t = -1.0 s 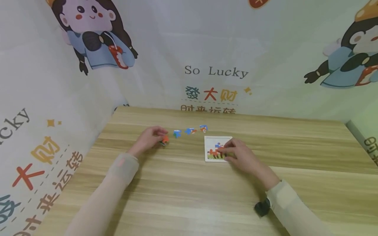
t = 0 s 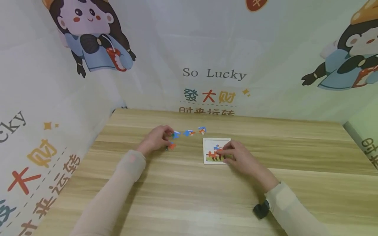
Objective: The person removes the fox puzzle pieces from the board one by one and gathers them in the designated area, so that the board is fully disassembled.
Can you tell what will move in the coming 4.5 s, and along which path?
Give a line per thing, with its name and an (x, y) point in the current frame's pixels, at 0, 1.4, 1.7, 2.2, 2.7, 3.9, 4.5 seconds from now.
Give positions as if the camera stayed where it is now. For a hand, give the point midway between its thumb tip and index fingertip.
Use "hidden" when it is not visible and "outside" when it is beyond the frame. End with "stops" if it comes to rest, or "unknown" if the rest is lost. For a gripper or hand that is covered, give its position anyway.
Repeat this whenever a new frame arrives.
orange and blue puzzle piece: (217, 149) (217, 149) (217, 148) (219, 147) (216, 145) (189, 146) (189, 146)
left hand: (170, 137) (209, 144) (211, 144) (212, 145) (209, 139) (184, 137) (201, 136)

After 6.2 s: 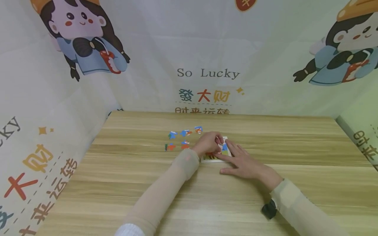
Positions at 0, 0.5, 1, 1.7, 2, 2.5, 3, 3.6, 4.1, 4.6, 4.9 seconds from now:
blue and white puzzle piece: (223, 147) (223, 143) (219, 143) (206, 130) (197, 139) (198, 146) hidden hidden (199, 147) stops
orange and light green puzzle piece: (207, 156) (207, 156) (207, 156) (207, 156) (207, 156) (207, 156) (211, 156) (211, 155) (182, 152) (163, 162) (164, 161)
left hand: (214, 146) (214, 143) (211, 141) (199, 129) (191, 137) (191, 142) (205, 150) (205, 151) (178, 146) (160, 154) (174, 147)

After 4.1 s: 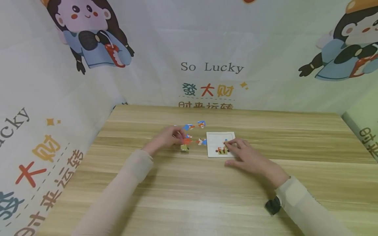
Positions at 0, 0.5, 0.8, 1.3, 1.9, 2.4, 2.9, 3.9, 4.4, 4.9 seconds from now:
orange and light green puzzle piece: (185, 146) (166, 155) stops
green puzzle piece with fox legs: (221, 151) (221, 151) (221, 151) (221, 151) (221, 151) (222, 151) (221, 151) (186, 155) hidden hidden
left hand: (181, 140) (164, 148) (177, 141) (208, 142) (211, 147) (213, 148) (212, 148) (183, 149) (216, 140) (219, 141)

